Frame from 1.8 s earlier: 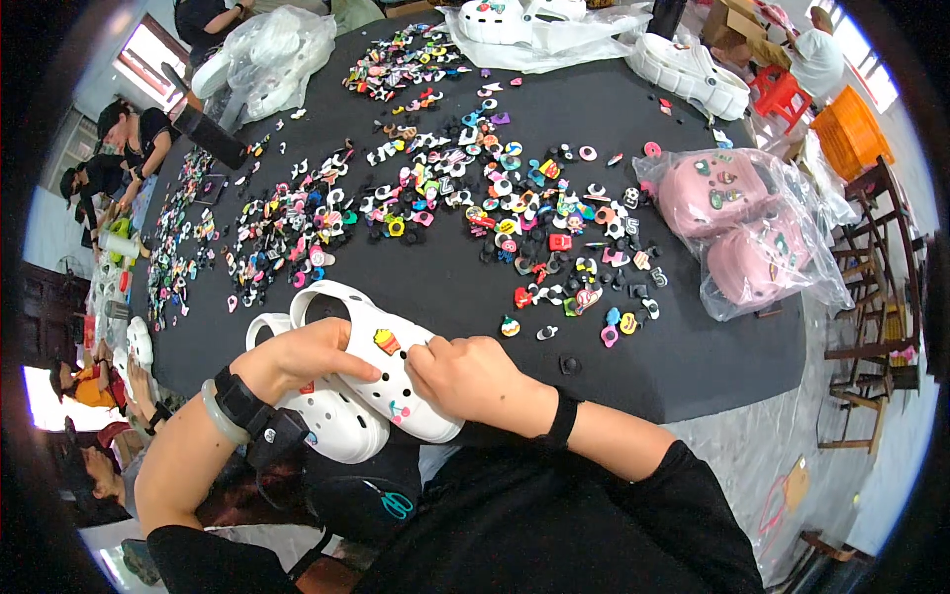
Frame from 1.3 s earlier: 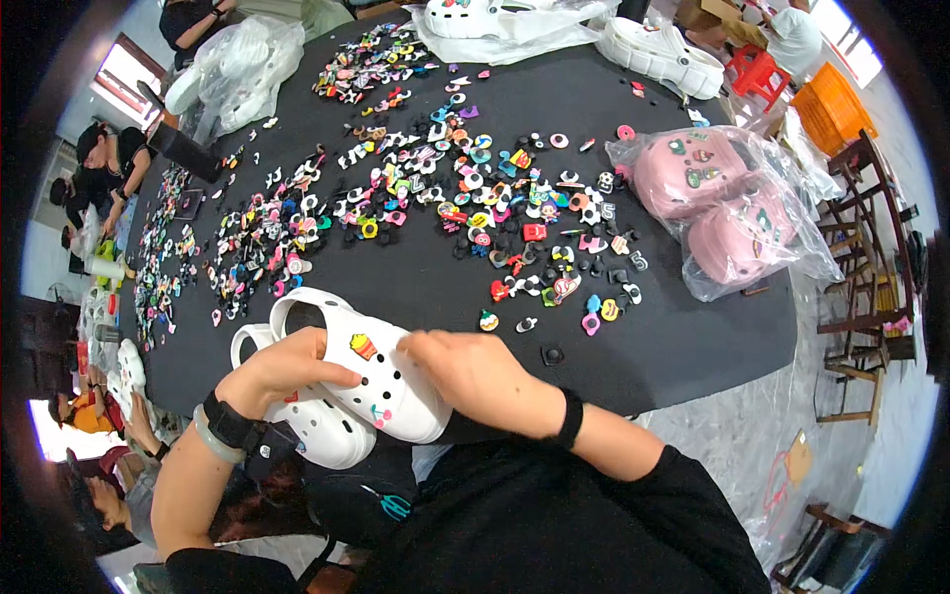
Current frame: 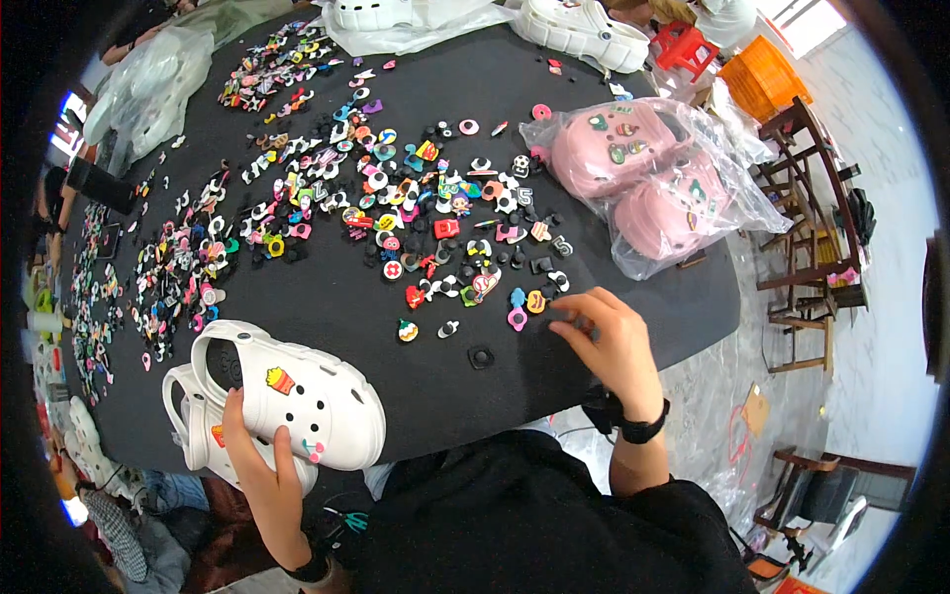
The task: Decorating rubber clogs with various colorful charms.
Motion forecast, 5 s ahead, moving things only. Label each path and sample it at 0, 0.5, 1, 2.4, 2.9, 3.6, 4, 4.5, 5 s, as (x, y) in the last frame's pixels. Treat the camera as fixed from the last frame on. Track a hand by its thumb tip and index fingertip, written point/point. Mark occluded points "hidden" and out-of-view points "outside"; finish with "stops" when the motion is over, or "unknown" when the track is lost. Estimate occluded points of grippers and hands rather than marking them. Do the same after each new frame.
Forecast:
round yellow charm: (536, 301) (536, 301) hidden (547, 325) (547, 317) stops
pink star charm: hidden hidden hidden hidden (575, 298) (561, 286) (541, 276) hidden hidden
right hand: (559, 330)/(563, 307) (533, 331)/(533, 321) (524, 326)/(519, 316) (574, 339)/(572, 314) (587, 299)/(589, 295) (572, 287)/(577, 278) (549, 276)/(560, 274) (504, 267)/(502, 263) (510, 276)/(512, 263)

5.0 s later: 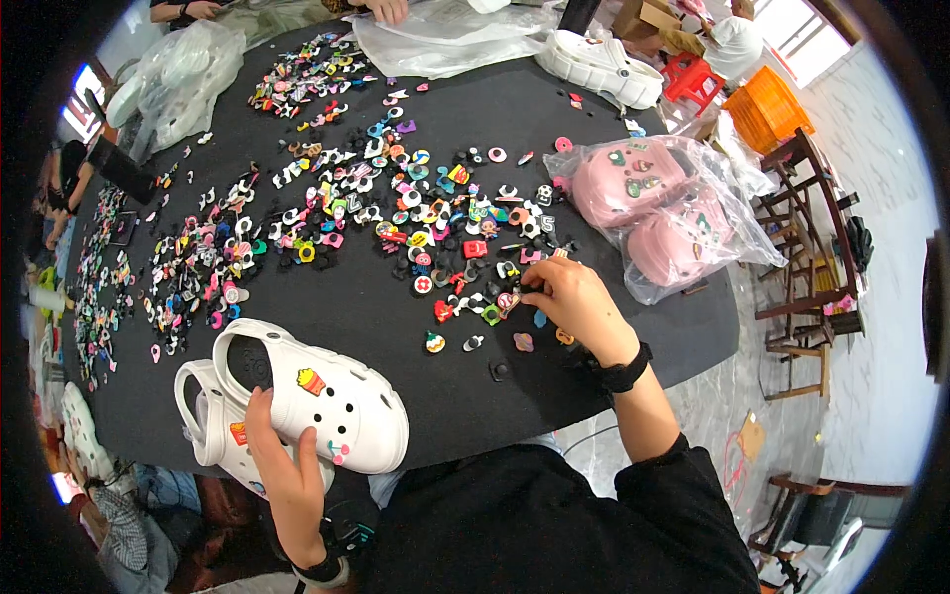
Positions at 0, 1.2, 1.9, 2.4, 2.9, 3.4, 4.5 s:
right hand: (530, 297)/(532, 285) (519, 263)/(508, 248) (523, 261)/(520, 249) (506, 303)/(498, 286) (508, 278)/(502, 267) (515, 268)/(513, 256) (497, 282)/(492, 271)

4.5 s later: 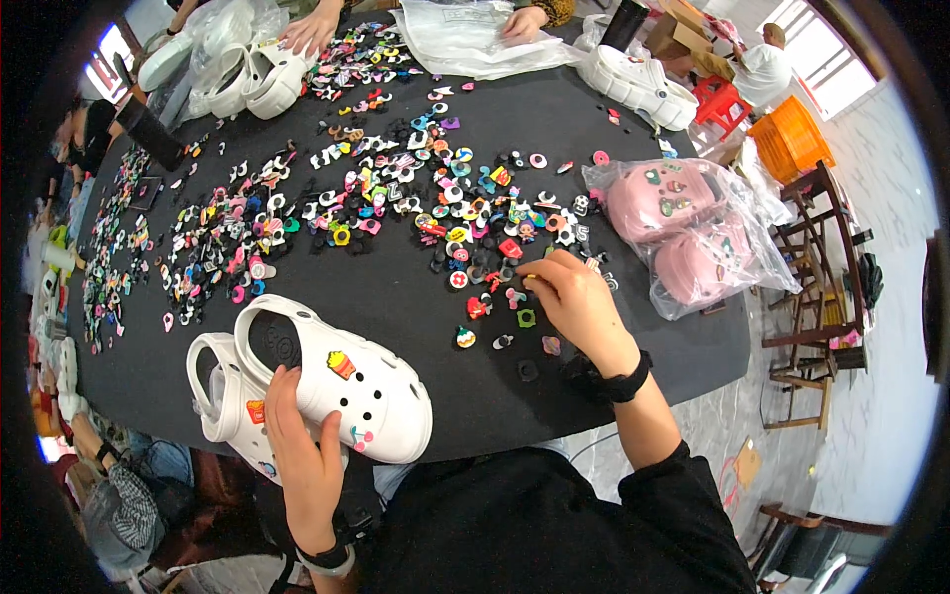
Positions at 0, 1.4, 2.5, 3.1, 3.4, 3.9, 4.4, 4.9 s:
white clog with red and blue charms: (255, 417) (255, 417) (266, 423) (271, 418) (271, 418) (272, 431) (284, 435) (281, 435)
pink and teal cherry charm: hidden (548, 260) (353, 510) (350, 501) (350, 489) (351, 501) (361, 483) (357, 498)
right hand: (529, 284)/(525, 273) (552, 269)/(551, 257) (371, 507)/(352, 498) (359, 505)/(343, 500) (356, 495)/(342, 486) (356, 508)/(349, 494) (367, 486)/(362, 471) (366, 505)/(363, 489)

